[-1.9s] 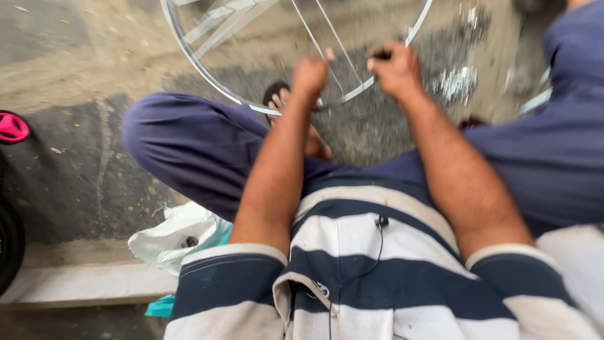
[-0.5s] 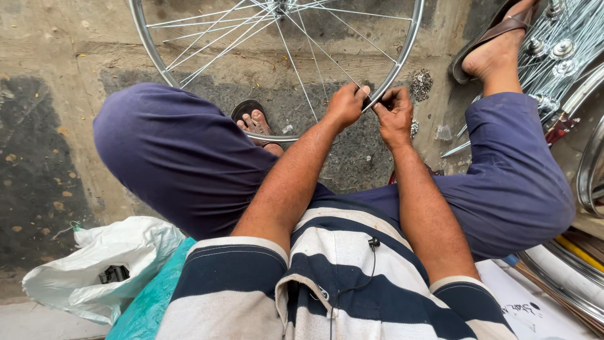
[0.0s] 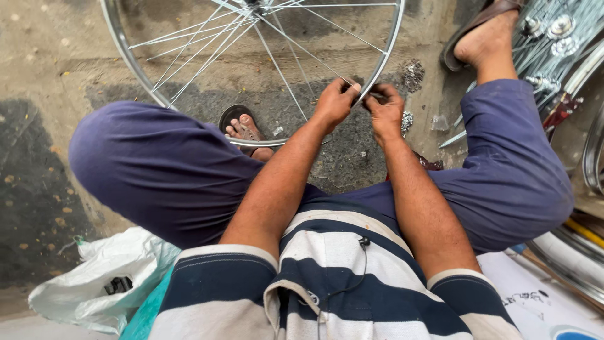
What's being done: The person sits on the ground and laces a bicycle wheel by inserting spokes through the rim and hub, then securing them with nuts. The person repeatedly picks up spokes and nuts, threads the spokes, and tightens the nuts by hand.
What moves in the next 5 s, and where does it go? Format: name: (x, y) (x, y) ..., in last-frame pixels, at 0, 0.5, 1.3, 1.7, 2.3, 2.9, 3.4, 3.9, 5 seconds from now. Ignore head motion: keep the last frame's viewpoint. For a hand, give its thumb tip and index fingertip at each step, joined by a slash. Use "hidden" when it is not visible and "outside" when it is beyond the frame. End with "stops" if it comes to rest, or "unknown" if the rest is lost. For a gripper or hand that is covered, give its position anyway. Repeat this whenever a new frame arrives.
spoked bicycle wheel: (253, 33) (248, 20) (251, 20) (252, 21) (245, 31) (245, 21) (251, 10) (257, 37) (256, 55)
small metal spoke nut: hidden hidden hidden hidden hidden (387, 88) (398, 81) hidden hidden
left hand: (357, 84)/(354, 87) (352, 92)/(346, 92) (355, 92)/(345, 97) (356, 92)/(347, 93) (353, 90)/(345, 92) (356, 90)/(348, 92) (362, 90)/(350, 96) (318, 94)/(304, 66) (341, 95)/(334, 91)
right hand: (364, 95)/(369, 89) (401, 93)/(404, 87) (403, 111)/(405, 107) (407, 103)/(408, 99) (383, 114)/(387, 114) (395, 84)/(394, 83) (407, 85)/(407, 78) (383, 71)/(388, 65) (351, 110)/(361, 103)

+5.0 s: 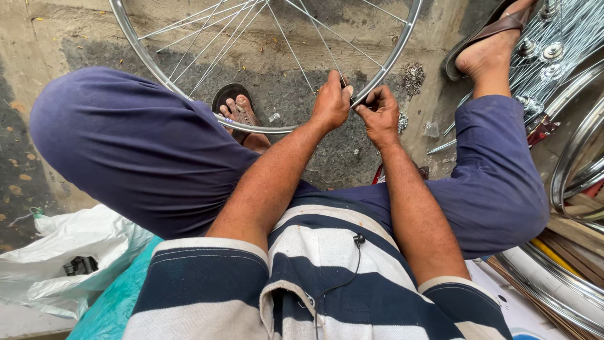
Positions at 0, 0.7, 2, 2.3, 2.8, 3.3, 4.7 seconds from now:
spoked bicycle wheel: (267, 28) (269, 26) outside outside outside outside outside
left hand: (349, 88)/(343, 83) (352, 87)/(346, 84) (369, 86)/(377, 75) (370, 86)/(379, 75) (378, 87)/(385, 77) stops
right hand: (357, 105)/(369, 100) (358, 105)/(372, 102) (369, 102)/(379, 91) (411, 94)/(418, 88) (417, 100)/(420, 100) (411, 104)/(414, 98) (402, 108)/(403, 110)

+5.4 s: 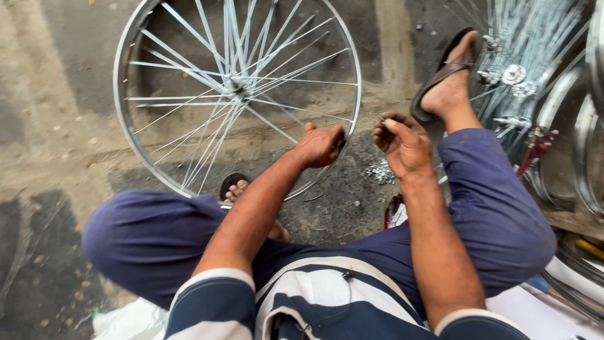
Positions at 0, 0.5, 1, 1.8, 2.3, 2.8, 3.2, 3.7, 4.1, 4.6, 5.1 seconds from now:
small metal spoke nut: (381, 122) (346, 146) hidden hidden hidden hidden hidden hidden hidden hidden hidden
left hand: (338, 146)/(339, 140) (330, 137)/(333, 135) (264, 144)/(263, 144) (232, 129)/(232, 131) (222, 101)/(225, 102) (227, 89)/(214, 84) (221, 85)/(216, 82) (213, 91)/(212, 98) (209, 107)/(213, 115) (197, 104)/(203, 104) (254, 131)/(252, 132)
right hand: (391, 124)/(389, 119) (350, 144)/(347, 139) (330, 155)/(325, 150) (332, 150)/(327, 146) stops

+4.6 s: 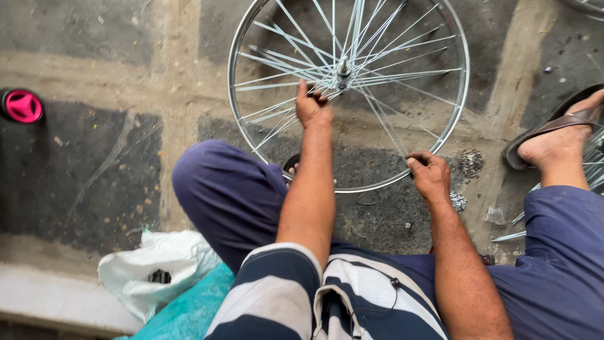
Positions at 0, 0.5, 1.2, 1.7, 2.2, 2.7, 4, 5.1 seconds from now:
spoked bicycle wheel: (346, 76) (343, 85) (348, 82) (323, 100) (319, 105) (317, 106) (340, 73) (331, 80)
left hand: (300, 80)/(304, 82) (339, 121)/(336, 122) (384, 137)/(381, 134) (382, 157)/(375, 164) (390, 154)/(383, 162) (387, 153)/(383, 160) (398, 159)/(394, 159) (396, 155)/(388, 158)
right hand: (411, 161)/(409, 158) (411, 162)/(410, 157) (400, 168)/(399, 162) (406, 166)/(403, 160) (395, 170)/(407, 166) (394, 169)/(402, 166) (467, 178)/(470, 177) (442, 179)/(445, 174)

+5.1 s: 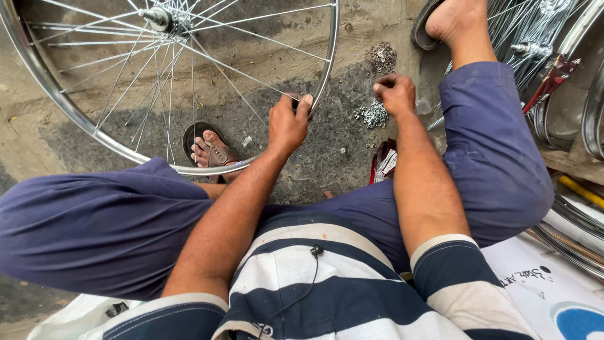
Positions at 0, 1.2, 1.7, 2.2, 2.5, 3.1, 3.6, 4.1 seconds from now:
spoked bicycle wheel: (173, 40) (183, 33) (185, 50) (185, 50) (185, 59) (185, 72) stops
small metal spoke nut: hidden (355, 90) (350, 109) (344, 114) (337, 113) hidden hidden hidden
left hand: (309, 99)/(303, 102) (336, 99)/(325, 95) (346, 109)/(346, 99) (340, 116)/(345, 107) (323, 108)/(318, 96) (302, 103)/(298, 104) stops
right hand: (375, 90)/(377, 83) (366, 80)/(364, 80) (360, 106)/(365, 102) (349, 116)/(355, 108) (343, 116)/(345, 105) (321, 130)/(321, 121) (314, 120)/(325, 115) (316, 118)/(325, 112)

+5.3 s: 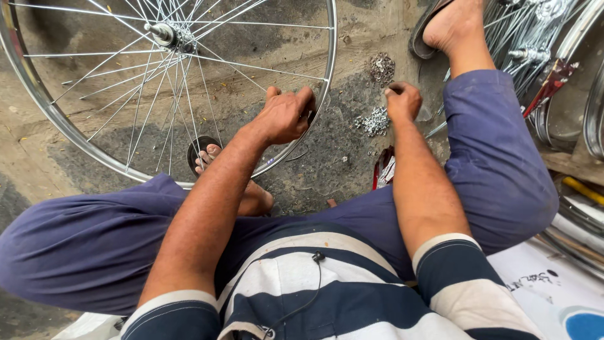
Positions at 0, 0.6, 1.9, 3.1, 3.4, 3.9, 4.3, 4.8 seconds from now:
spoked bicycle wheel: (175, 49) (175, 51) (155, 61) (157, 45) (163, 48) (175, 40) (186, 54) (189, 80)
left hand: (307, 116)/(309, 105) (312, 114)/(311, 108) (303, 105)/(307, 94) (146, 69)/(155, 59) (149, 59)/(147, 58) (212, 75)/(208, 76) (263, 105)/(267, 107) (291, 122)/(287, 128)
right hand: (388, 90)/(391, 86) (379, 78)/(382, 76) (360, 81)/(363, 81) (269, 154)/(266, 150) (270, 160)/(267, 154) (285, 133)/(286, 128) (298, 129)/(296, 122) (310, 125)/(308, 119)

